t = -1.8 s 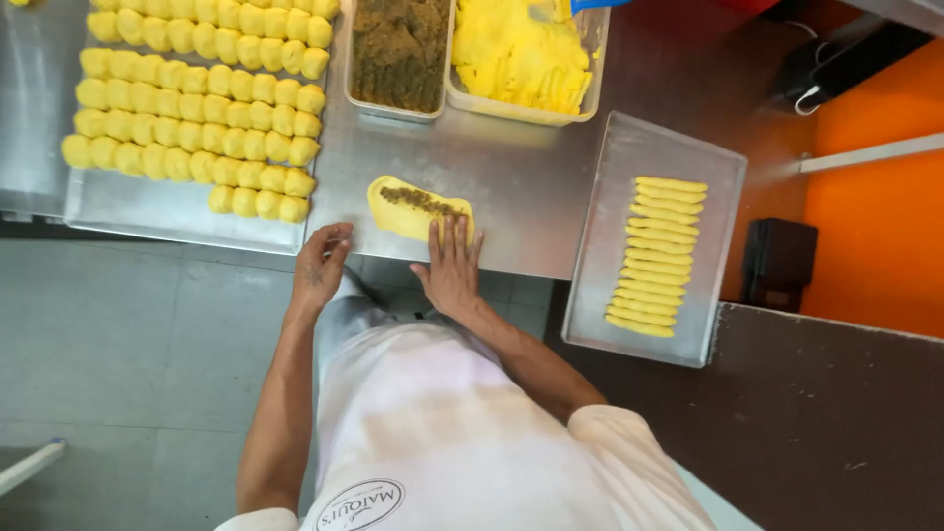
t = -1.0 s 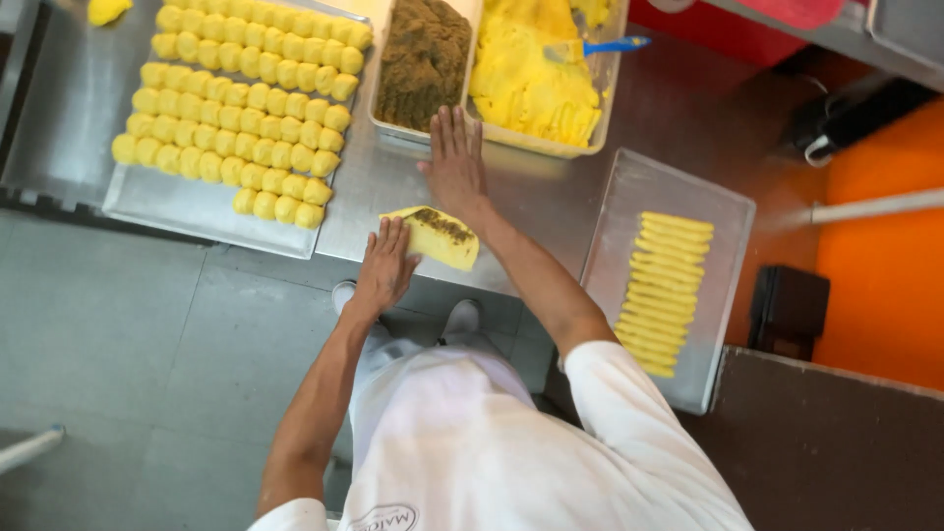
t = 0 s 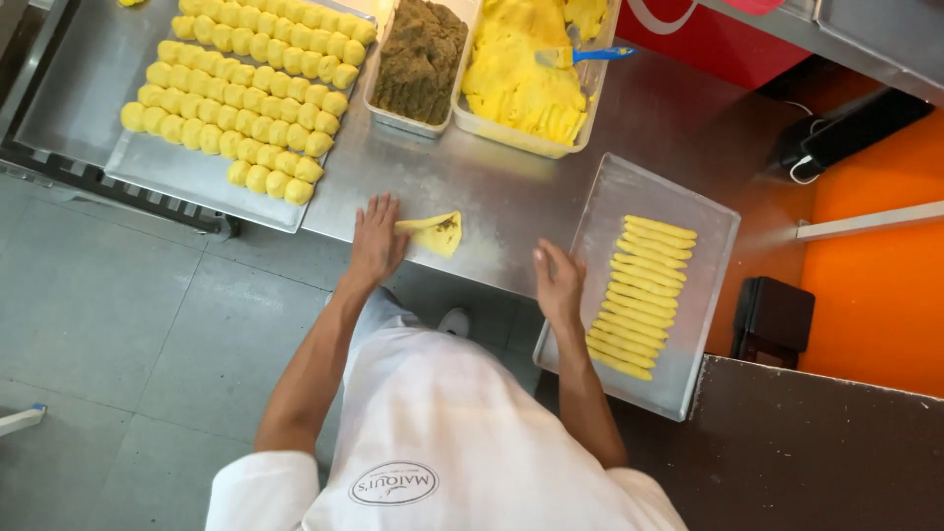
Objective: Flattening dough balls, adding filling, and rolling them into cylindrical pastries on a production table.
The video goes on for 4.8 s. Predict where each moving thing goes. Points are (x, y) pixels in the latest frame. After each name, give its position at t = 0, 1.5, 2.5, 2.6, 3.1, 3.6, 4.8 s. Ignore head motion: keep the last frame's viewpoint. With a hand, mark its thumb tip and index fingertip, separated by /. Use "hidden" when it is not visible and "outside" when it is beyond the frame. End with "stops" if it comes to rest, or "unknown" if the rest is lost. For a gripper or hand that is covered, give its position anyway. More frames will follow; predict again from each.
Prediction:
yellow dough piece with brown filling: (428, 230) (426, 264) (663, 213) stops
pastry brush with blue handle: (583, 56) (583, 56) (583, 56) (578, 55) (556, 50) (531, 44) (668, 246)
left hand: (409, 235)/(397, 201) (411, 271)/(414, 256) (631, 209)/(646, 184) (623, 207)/(638, 183) (143, 109)/(136, 93) (175, 132)/(177, 124) (288, 92)/(301, 85)
right hand: (535, 254)/(538, 241) (455, 267)/(443, 256) (699, 212)/(706, 195) (719, 188)/(733, 173) (606, 25)/(609, 23) (524, 25)/(531, 28) (667, 241)/(679, 244)

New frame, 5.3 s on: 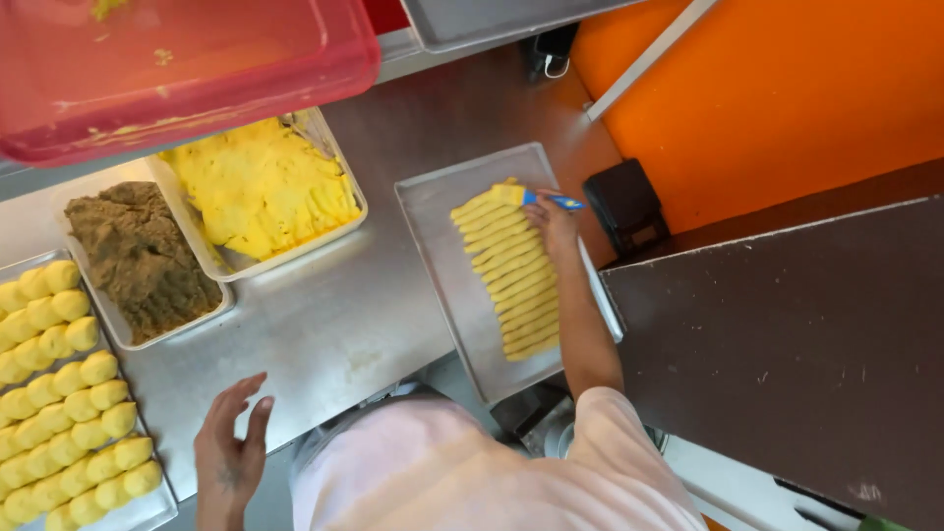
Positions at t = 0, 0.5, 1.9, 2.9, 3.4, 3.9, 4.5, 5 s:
pastry brush with blue handle: (537, 198) (545, 194) (520, 263) (516, 264) (542, 189) (568, 211) (234, 192) (294, 248)
left hand: (265, 398)/(265, 378) (297, 374)/(301, 353) (364, 368)/(368, 352) (389, 356)/(394, 339) (370, 367)/(375, 351) (303, 386)/(313, 371) (13, 500)/(37, 472) (117, 461)/(127, 443)
right hand: (539, 196)/(541, 192) (543, 196)/(544, 190) (531, 261)/(529, 255) (521, 270)/(510, 269) (532, 186)/(530, 190) (555, 209)/(559, 204) (245, 187)/(247, 185) (294, 249)/(299, 246)

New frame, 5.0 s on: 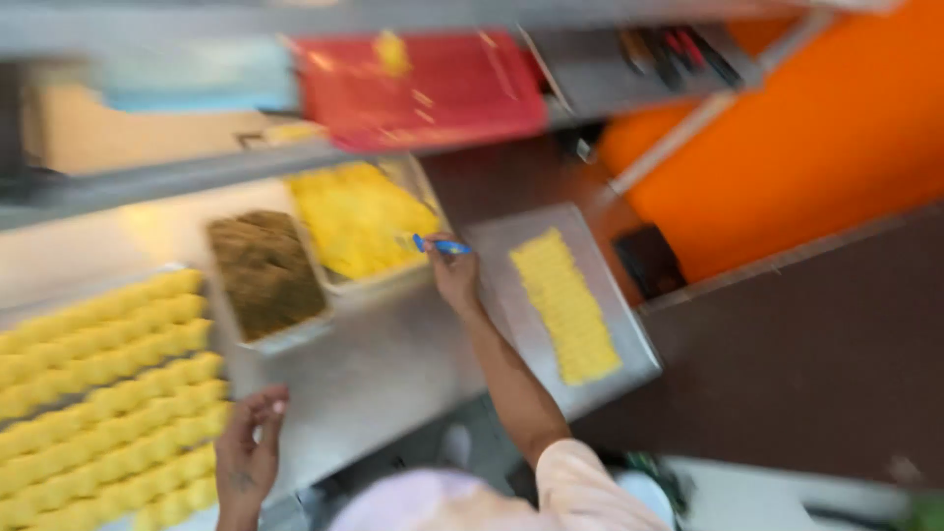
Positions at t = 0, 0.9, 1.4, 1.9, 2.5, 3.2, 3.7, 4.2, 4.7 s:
pastry brush with blue handle: (431, 245) (639, 297) (592, 339) (560, 328) (364, 211) (617, 352) (597, 352) (637, 352) (637, 383)
left hand: (282, 409)/(286, 397) (503, 368)/(504, 361) (503, 381)/(504, 373) (482, 372)/(485, 363) (248, 407)/(257, 397) (538, 479)/(539, 463) (559, 506)/(556, 489) (554, 438)/(555, 422) (530, 409)/(531, 401)
right hand: (429, 247)/(431, 245) (627, 294)/(629, 291) (600, 350)/(596, 337) (569, 323)/(568, 316) (357, 205)/(360, 206) (629, 350)/(631, 345) (596, 360)/(601, 354) (638, 357)/(634, 352) (627, 391)/(625, 388)

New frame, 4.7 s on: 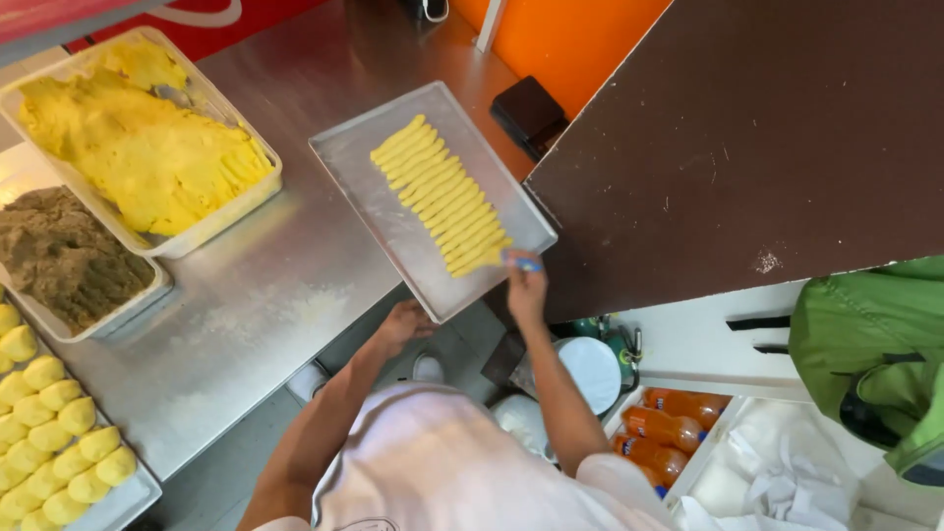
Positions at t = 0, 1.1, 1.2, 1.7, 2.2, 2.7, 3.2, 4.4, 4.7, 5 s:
pastry brush with blue handle: (510, 260) (525, 252) (556, 231) (503, 233) (348, 151) (221, 110) stops
yellow dough piece: (37, 521) (37, 521) (37, 521) (37, 521) (37, 521) (37, 521) (37, 521) (281, 334) (263, 326) (267, 333)
left hand: (428, 315)/(433, 307) (436, 313)/(439, 309) (434, 315)/(438, 311) (415, 327)/(419, 320) (105, 379)/(115, 366) (26, 487)/(34, 475) outside (263, 323)/(268, 318) stops
right hand: (498, 270)/(496, 267) (539, 246)/(538, 241) (570, 237)/(569, 233) (488, 245)/(483, 234) (330, 147)/(333, 139) (234, 83)/(253, 70) (230, 205)/(232, 205) (290, 318)/(279, 319) (270, 369)/(253, 339) (292, 369)/(278, 344)

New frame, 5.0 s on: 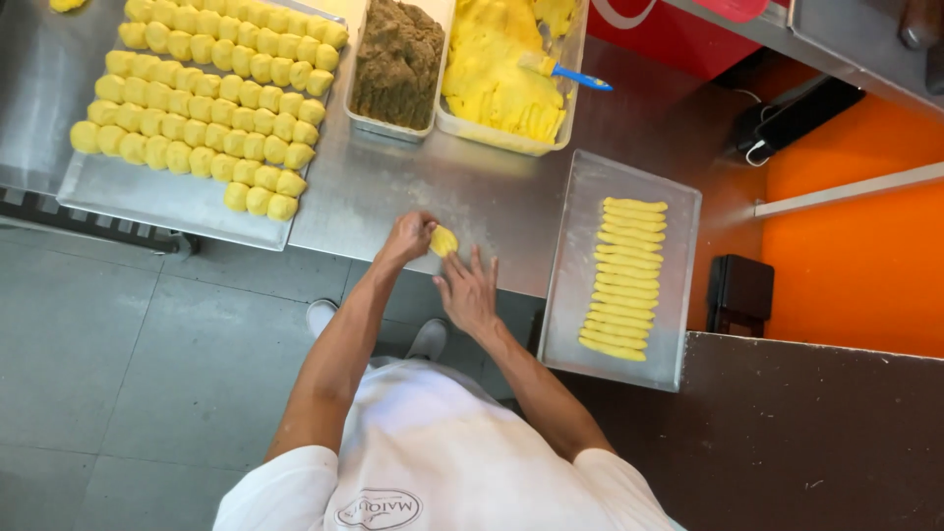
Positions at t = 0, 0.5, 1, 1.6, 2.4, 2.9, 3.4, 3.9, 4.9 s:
yellow dough piece: (443, 240) (452, 247) (425, 241) (420, 231) (405, 226) (435, 241) (415, 222) stops
left hand: (437, 226)/(440, 229) (446, 238)/(443, 222) (401, 234)/(403, 231) (379, 224)/(381, 208) (368, 197)/(369, 194) (417, 236)/(418, 224) (413, 190)/(399, 182) (393, 163)/(375, 130) (357, 148)/(364, 134)
right hand: (434, 280)/(443, 255) (449, 281)/(457, 251) (390, 263)/(401, 235) (436, 272)/(451, 247) (335, 254)/(352, 221) (431, 254)/(446, 226) (420, 193)/(446, 182) (400, 176)/(414, 150) (411, 163)/(399, 134)

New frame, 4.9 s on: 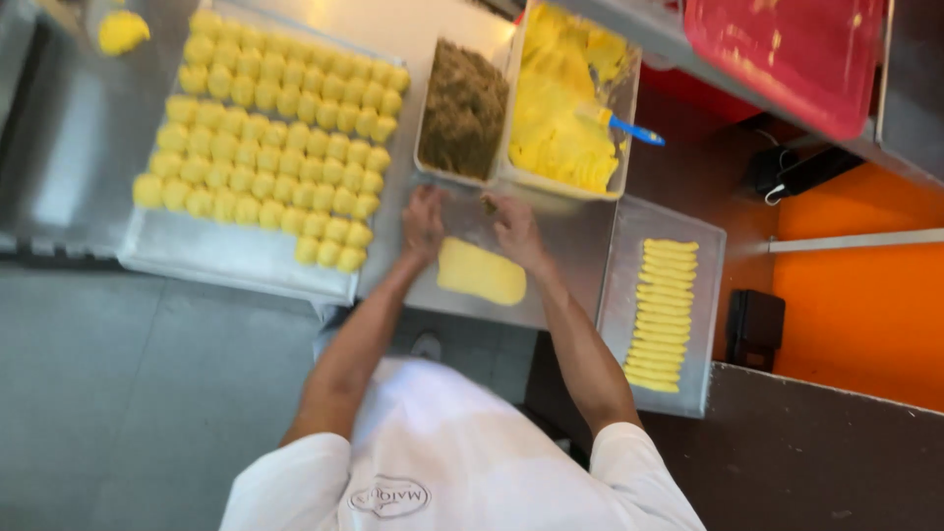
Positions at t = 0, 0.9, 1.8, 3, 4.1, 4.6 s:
left hand: (436, 206)/(443, 192) (383, 411)/(389, 378) (348, 294)/(368, 269) (294, 223)/(319, 205) (418, 331)/(444, 317) (332, 258)/(358, 257)
right hand: (497, 227)/(486, 198) (523, 316)/(508, 285) (448, 278)/(459, 253) (446, 176)/(441, 163) (498, 306)/(515, 278) (466, 279)/(495, 267)

